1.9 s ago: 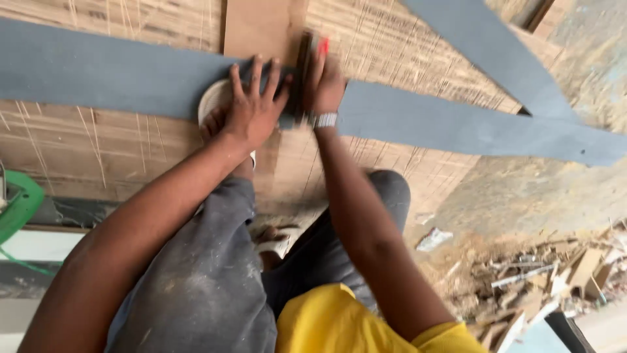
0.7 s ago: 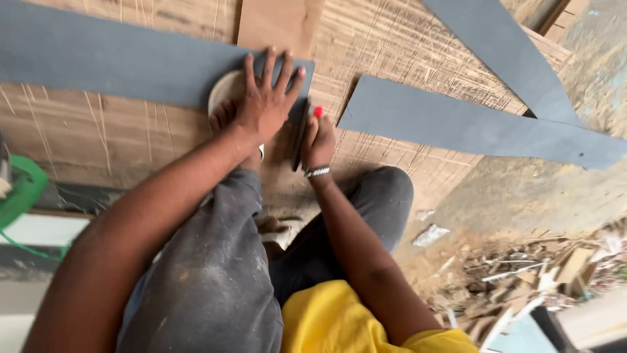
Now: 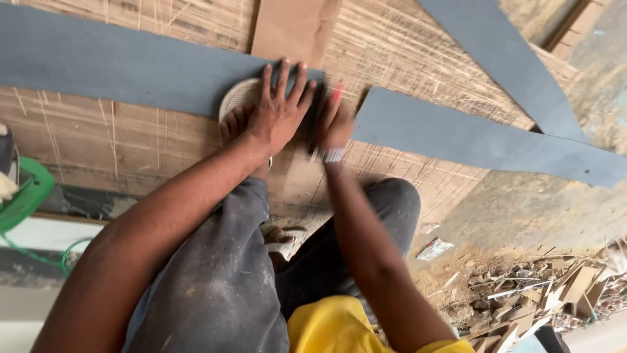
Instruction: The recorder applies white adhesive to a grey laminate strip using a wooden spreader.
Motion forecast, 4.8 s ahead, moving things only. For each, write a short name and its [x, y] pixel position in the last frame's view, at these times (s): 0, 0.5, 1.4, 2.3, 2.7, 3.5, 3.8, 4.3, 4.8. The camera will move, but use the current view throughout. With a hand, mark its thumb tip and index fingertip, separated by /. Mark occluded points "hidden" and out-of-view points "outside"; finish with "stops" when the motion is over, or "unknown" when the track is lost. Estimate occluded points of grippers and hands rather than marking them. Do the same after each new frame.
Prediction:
hand plane with red knobs: [322, 118] [314, 141] [325, 94] [324, 93] [308, 147] [326, 50] [319, 99] [306, 146] [315, 124]
left hand: [299, 106]/[313, 79] [298, 112]/[312, 86] [297, 105]/[305, 88] [302, 101]/[305, 86] [297, 105]/[307, 83] [295, 108]/[294, 97] [299, 104]/[302, 88] [295, 105]/[305, 81] [293, 112]/[303, 87]
right hand: [334, 99]/[337, 90] [328, 117]/[325, 113] [338, 71]/[332, 78] [340, 72]/[340, 71] [323, 118]/[322, 117] [346, 23]/[338, 48] [335, 69]/[328, 82] [326, 117]/[320, 126] [332, 97]/[326, 103]

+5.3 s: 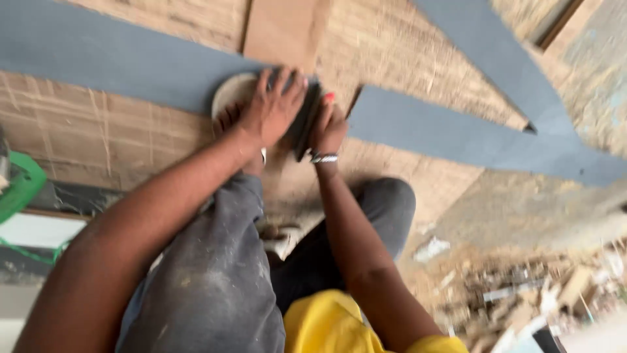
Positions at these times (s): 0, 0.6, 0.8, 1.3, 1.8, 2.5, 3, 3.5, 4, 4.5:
hand plane with red knobs: [312, 124] [304, 142] [318, 90] [322, 80] [320, 74] [303, 136] [320, 71] [311, 103] [317, 74] [318, 74]
left hand: [292, 108]/[302, 85] [291, 110]/[302, 84] [291, 112]/[299, 90] [290, 110]/[297, 92] [287, 111]/[294, 89] [286, 107]/[300, 82] [287, 107]/[291, 91] [287, 106]/[296, 86] [287, 106]/[292, 90] [286, 108]/[291, 91]
right hand: [332, 100]/[324, 111] [321, 118]/[316, 123] [338, 75]/[330, 80] [340, 65]/[337, 70] [342, 57]/[331, 73] [320, 112]/[315, 122] [342, 48]/[332, 67] [330, 76]/[321, 90] [341, 49]/[330, 71] [342, 45]/[329, 69]

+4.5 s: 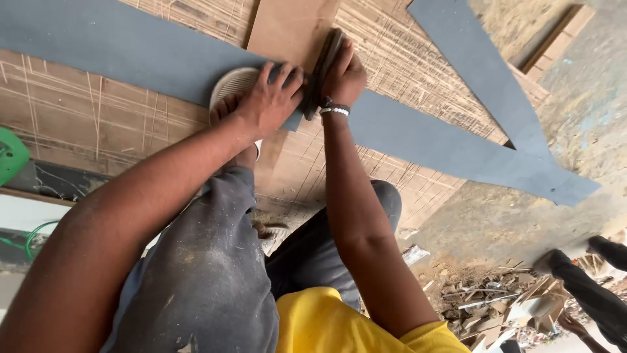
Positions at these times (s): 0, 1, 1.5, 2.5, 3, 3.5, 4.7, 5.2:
long grey laminate strip: [152, 54] [152, 54] [104, 37] [202, 27] hidden hidden hidden hidden
hand plane with red knobs: [325, 73] [313, 95] [357, 44] [357, 44] [357, 44] [357, 44] hidden hidden
left hand: [290, 104]/[296, 88] [290, 105]/[295, 88] [288, 99]/[305, 79] [358, 57]/[347, 35] unknown
right hand: [350, 47]/[334, 69] [340, 64]/[329, 82] [358, 133]/[361, 128] [361, 83]/[362, 75] unknown

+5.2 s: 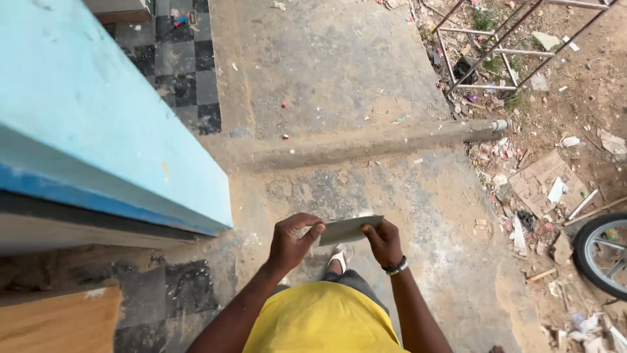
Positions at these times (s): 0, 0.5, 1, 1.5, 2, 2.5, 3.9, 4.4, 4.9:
long grey laminate strip: [345, 230] [329, 121] [269, 30] outside outside outside outside outside outside
left hand: [324, 232]/[321, 227] [298, 110]/[301, 113] [219, 50]/[224, 57] [226, 69]/[229, 83] outside outside outside outside outside
right hand: [366, 233]/[364, 232] [338, 115]/[340, 117] [286, 30]/[282, 24] outside outside outside outside outside outside

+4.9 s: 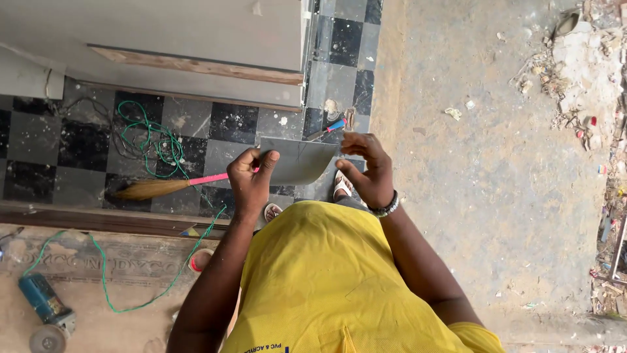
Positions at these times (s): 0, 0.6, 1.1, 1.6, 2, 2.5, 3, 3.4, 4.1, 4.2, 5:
long grey laminate strip: [299, 161] [348, 140] [357, 101] [477, 56] [438, 106] [357, 139] [331, 122] [331, 135] [248, 118] [248, 123] outside
left hand: [278, 156]/[271, 166] [310, 176]/[310, 166] [329, 153]/[325, 124] [216, 175]/[240, 162] [216, 140]/[254, 115] [228, 154]/[262, 138] [213, 164]/[220, 155] [172, 177]/[202, 171] [87, 104]/[117, 86] [93, 103]/[122, 93] [77, 19]/outside
right hand: [338, 161]/[345, 142] [394, 101]/[383, 101] [337, 144]/[327, 122] [598, 105]/[584, 74] [420, 117]/[413, 127] [421, 128]/[415, 126] [434, 95]/[426, 92] [405, 83]/[390, 77] [369, 97]/[368, 83] [380, 107]/[374, 103] outside

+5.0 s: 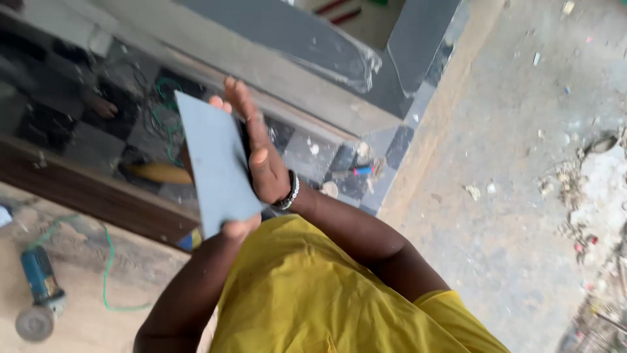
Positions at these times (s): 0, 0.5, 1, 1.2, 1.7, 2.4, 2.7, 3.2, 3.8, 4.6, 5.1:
long grey laminate strip: [218, 167] [212, 108] [233, 184] [254, 193] [370, 232] [421, 296] [293, 253] [148, 258] [417, 244] [460, 253] [414, 327]
left hand: [241, 230]/[209, 125] [229, 192]/[236, 171] [264, 218]/[272, 215] [284, 228]/[293, 227] [401, 267]/[400, 264] [394, 328]/[401, 326] [287, 273]/[291, 269] [86, 278]/[92, 246] [398, 311]/[396, 301] [407, 304]/[410, 298] [375, 299]/[403, 263]
right hand: [259, 154]/[240, 90] [289, 110]/[280, 131] [281, 193]/[291, 173] [313, 222]/[329, 195] [378, 292]/[375, 298] outside/[443, 345] [384, 329]/[376, 312] [309, 290]/[313, 273] [431, 320]/[428, 303] [497, 317]/[488, 318] [428, 308]/[425, 304]

